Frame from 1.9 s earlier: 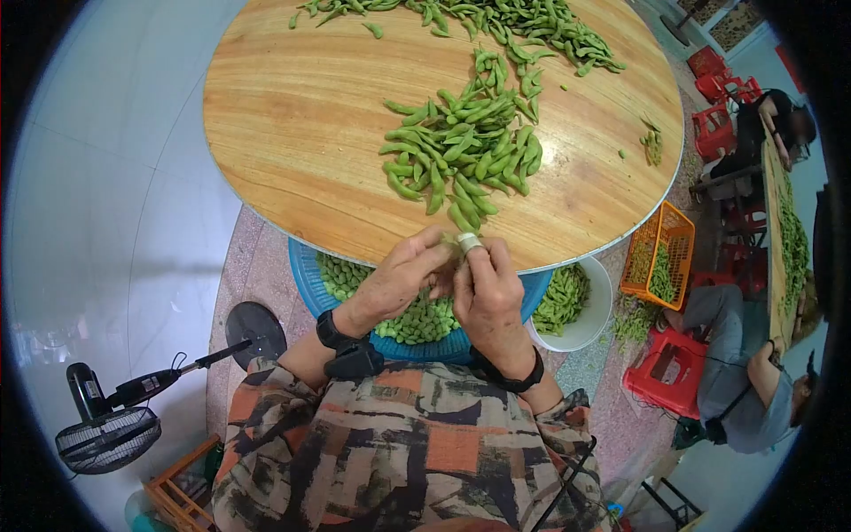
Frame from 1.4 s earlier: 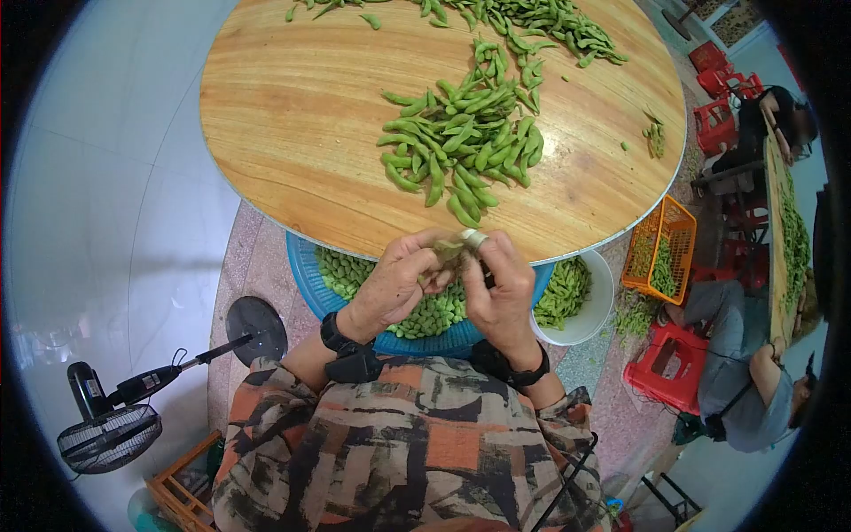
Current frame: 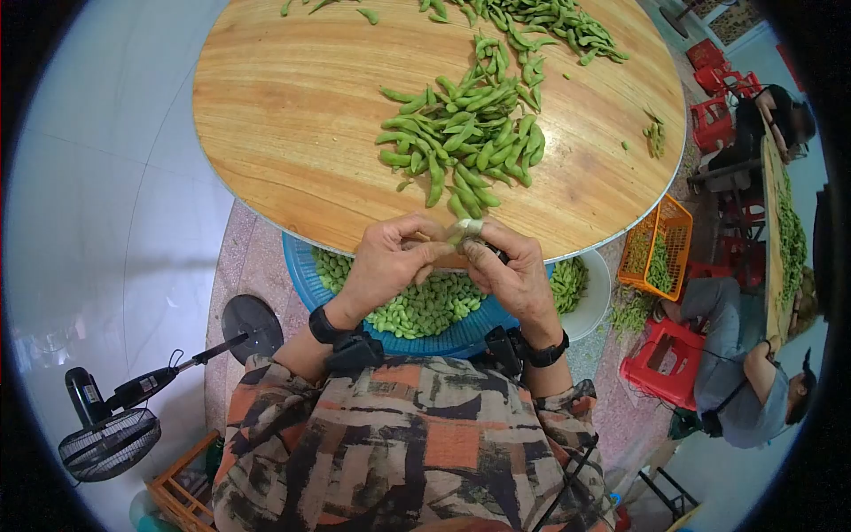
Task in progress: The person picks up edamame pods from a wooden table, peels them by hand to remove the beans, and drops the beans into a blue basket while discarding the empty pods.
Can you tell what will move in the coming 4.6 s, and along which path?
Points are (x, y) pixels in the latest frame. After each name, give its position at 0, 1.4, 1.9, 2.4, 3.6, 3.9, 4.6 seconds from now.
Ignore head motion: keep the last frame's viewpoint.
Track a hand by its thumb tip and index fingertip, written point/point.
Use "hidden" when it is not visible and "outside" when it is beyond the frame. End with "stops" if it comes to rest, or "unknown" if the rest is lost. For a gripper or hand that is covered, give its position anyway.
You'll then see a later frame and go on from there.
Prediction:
small dark-handled knife: (496, 251) (487, 281) (494, 258) hidden (498, 280) (618, 294) (504, 250)
curved green edamame pod: (453, 237) (456, 258) (464, 236) (467, 248) (467, 254) (607, 267) hidden
long green edamame pod: (435, 184) (435, 184) (435, 184) (435, 184) (435, 184) (435, 184) (469, 236)
left hand: (444, 242)/(446, 242) (447, 250)/(467, 230) (446, 251)/(446, 249) (447, 260)/(445, 266) (444, 275)/(474, 248) (439, 237)/(441, 229) (447, 243)/(450, 239)
right hand: (470, 247)/(456, 233) (472, 266)/(472, 244) (476, 258)/(457, 257) (476, 258)/(459, 251) (478, 267)/(475, 251) (610, 283)/(609, 269) (482, 244)/(466, 226)

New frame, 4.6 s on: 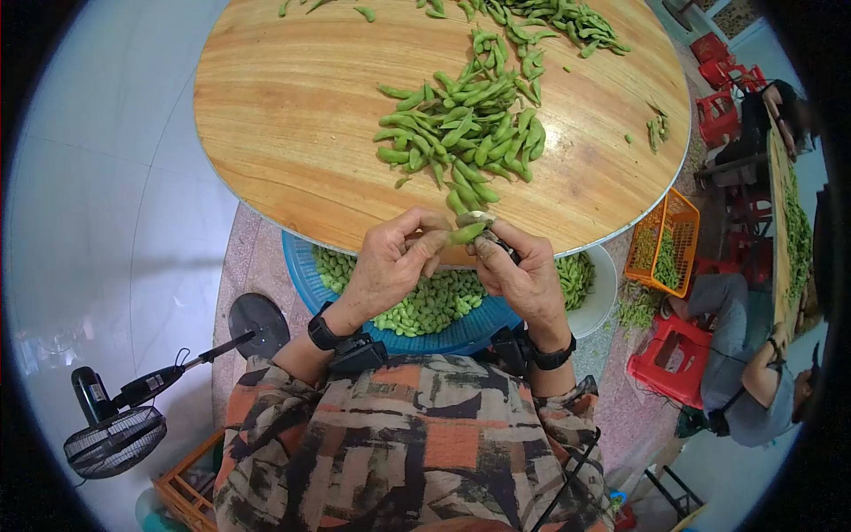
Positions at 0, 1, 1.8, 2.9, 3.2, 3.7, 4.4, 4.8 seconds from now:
small dark-handled knife: (503, 246) (495, 268) (496, 267) (478, 287) (488, 281) (609, 301) (499, 254) (495, 262)
long green edamame pod: (467, 233) (464, 243) (458, 252) (446, 256) (452, 256) hidden hidden hidden
green edamame pod: (456, 203) (456, 203) (456, 203) (456, 203) (456, 203) (456, 203) (467, 226) (474, 240)
left hand: (444, 240)/(448, 236) (456, 258)/(451, 237) (456, 269)/(441, 256) (433, 255)/(450, 255) (437, 256)/(456, 252) (443, 262)/(453, 249) (460, 246)/(451, 239) (457, 256)/(461, 233)
right hand: (480, 241)/(463, 223) (475, 259)/(467, 242) (471, 266)/(464, 254) (463, 271)/(464, 252) (468, 266)/(467, 248) (603, 298)/(600, 282) (475, 247)/(457, 240) (482, 249)/(463, 245)

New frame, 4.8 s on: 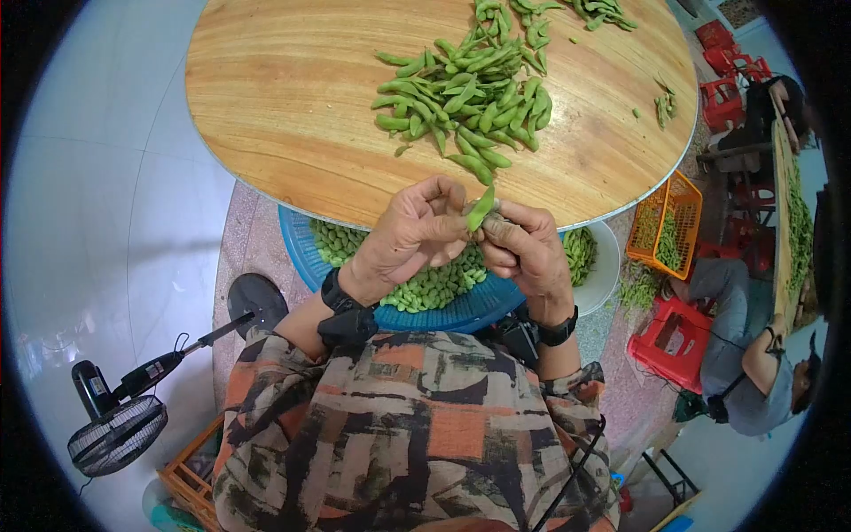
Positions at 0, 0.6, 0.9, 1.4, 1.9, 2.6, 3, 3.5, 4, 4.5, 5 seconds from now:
small dark-handled knife: (502, 234) (497, 246) (558, 261) (618, 259) (511, 214) (523, 221) (510, 234) (509, 227) (621, 278) (547, 217) (520, 214)
green edamame pod: (480, 209) (468, 206) (527, 233) hidden hidden hidden hidden hidden hidden hidden hidden
green edamame pod: (473, 168) (473, 168) (473, 168) (479, 177) (475, 187) (484, 206) (477, 213) (468, 207) hidden hidden hidden
green edamame pod: hidden hidden hidden hidden hidden hidden hidden hidden hidden (491, 192) (472, 204)
left hand: (463, 226)/(466, 202) (459, 229)/(469, 188) (446, 287)/(472, 264) (466, 179)/(478, 161) (457, 203)/(459, 205) (475, 210)/(472, 207) (456, 213)/(465, 193) (440, 207)/(466, 199) (458, 183)/(469, 169) (476, 203)/(477, 190) (465, 217)/(466, 208)
right hand: (488, 219)/(468, 215) (475, 233)/(469, 221) (533, 249)/(524, 233) (610, 249)/(610, 226) (486, 204)/(470, 192) (495, 214)/(478, 209) (485, 227)/(477, 236) (482, 217)/(470, 215) (606, 279)/(604, 259) (527, 207)/(513, 190) (494, 209)/(475, 197)

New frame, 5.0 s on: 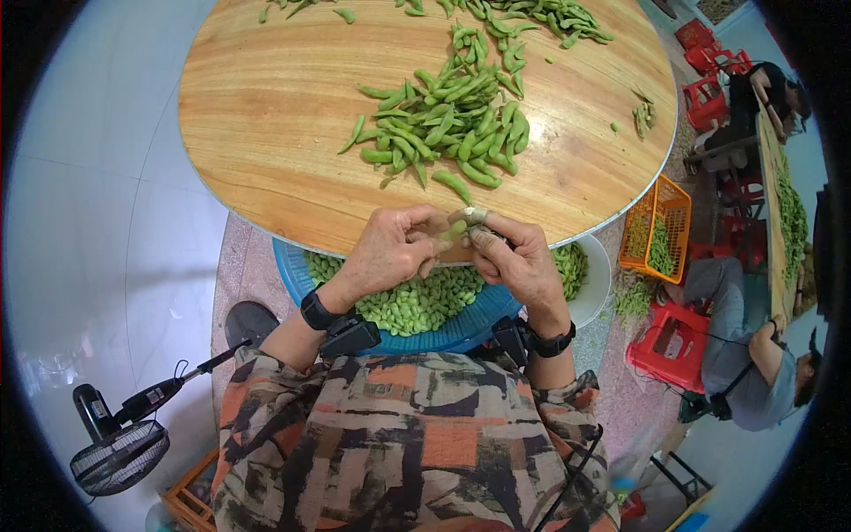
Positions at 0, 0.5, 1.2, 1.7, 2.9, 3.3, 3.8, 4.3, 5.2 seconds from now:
small dark-handled knife: (500, 238) (501, 247) (500, 254) (488, 278) (587, 265) (510, 238) (503, 243) (492, 264) (465, 280)
green edamame pod: (453, 231) (457, 237) (452, 247) (448, 257) hidden hidden hidden hidden hidden
plump green edamame pod: (453, 184) (453, 184) (453, 184) (453, 184) (464, 185) (473, 218) (465, 248) (459, 237) (440, 247)
left hand: (447, 244)/(449, 235) (465, 252)/(460, 254) (446, 241)/(454, 236) (445, 273)/(467, 257) (444, 196)/(454, 184) (446, 238)/(453, 228) (441, 245)/(457, 259) (447, 242)/(447, 228) (439, 243)/(453, 253)
right hand: (475, 235)/(457, 224) (477, 240)/(459, 231) (471, 249)/(465, 221) (466, 268)/(455, 238) (569, 258)/(565, 240) (484, 233)/(467, 219) (485, 243)/(463, 236) (469, 254)/(460, 236) (454, 262)/(451, 242)

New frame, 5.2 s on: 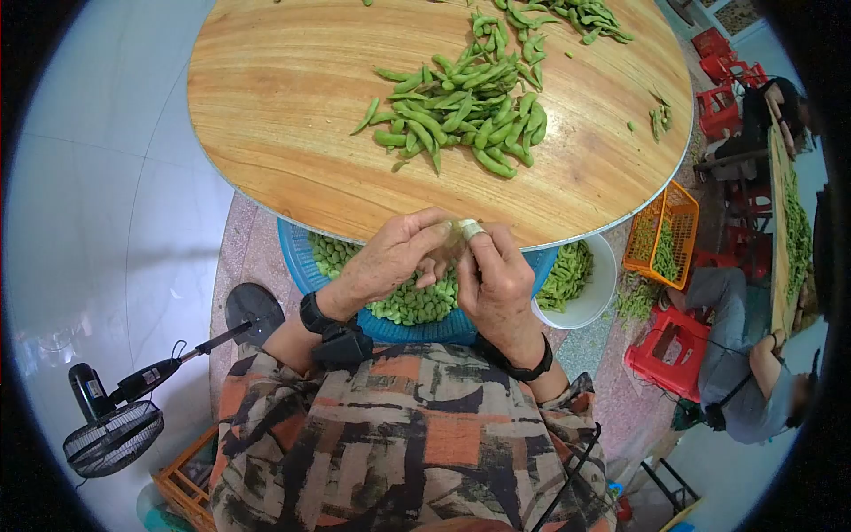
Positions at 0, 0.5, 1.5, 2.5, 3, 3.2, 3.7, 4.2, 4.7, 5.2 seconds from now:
small dark-handled knife: (476, 270) (492, 263) (530, 239) (509, 245) (498, 254) (496, 250) (483, 261) (494, 272) (620, 284) (528, 231)
slender green edamame pod: (367, 116) (367, 116) (390, 160) (471, 237) (462, 227) (464, 224) (462, 249) (460, 270) hidden hidden
left hand: (451, 231)/(465, 242) (448, 244)/(461, 238) (396, 158)/(392, 153) (466, 252)/(455, 240) (455, 228)/(464, 222) (446, 222)/(458, 212) (450, 259)/(460, 242) (438, 274)/(456, 266) (420, 173)/(432, 154) (438, 188)/(440, 175)
right hand: (466, 251)/(464, 231) (472, 244)/(467, 226) (508, 229)/(500, 204) (485, 246)/(469, 246) (475, 244)/(473, 226) (469, 239)/(478, 218) (482, 259)/(474, 225) (484, 275)/(475, 244) (606, 291)/(613, 276) (506, 220)/(494, 202)

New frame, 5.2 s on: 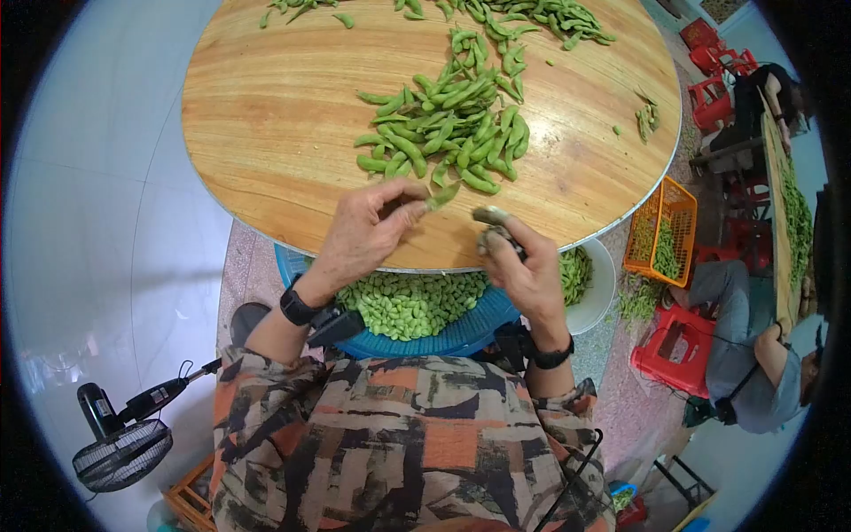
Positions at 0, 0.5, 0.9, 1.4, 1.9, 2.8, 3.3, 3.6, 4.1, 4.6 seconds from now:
small dark-handled knife: (512, 245) (487, 245) (500, 257) (490, 258) (470, 279) (496, 268) (492, 258) (483, 275) (483, 267) (474, 267)
yellow-green edamame pod: (443, 197) (458, 228) (465, 240) (457, 231) (447, 234) (456, 241) (437, 232) (436, 239) (436, 235) (430, 225)
left hand: (422, 208)/(424, 196) (440, 241)/(436, 240) (454, 243)/(453, 233) (444, 234)/(458, 234) (441, 235)/(461, 222) (453, 252)/(460, 249) (431, 234)/(445, 234) (427, 237)/(446, 235) (429, 234)/(443, 238) (432, 241)/(447, 241)
right hand: (490, 235)/(477, 219) (464, 238)/(450, 237) (473, 256)/(462, 253) (472, 253)/(468, 240) (461, 257)/(460, 239) (477, 256)/(473, 239) (457, 261)/(466, 229) (449, 271)/(449, 241) (455, 270)/(457, 230) (460, 250)/(465, 217)

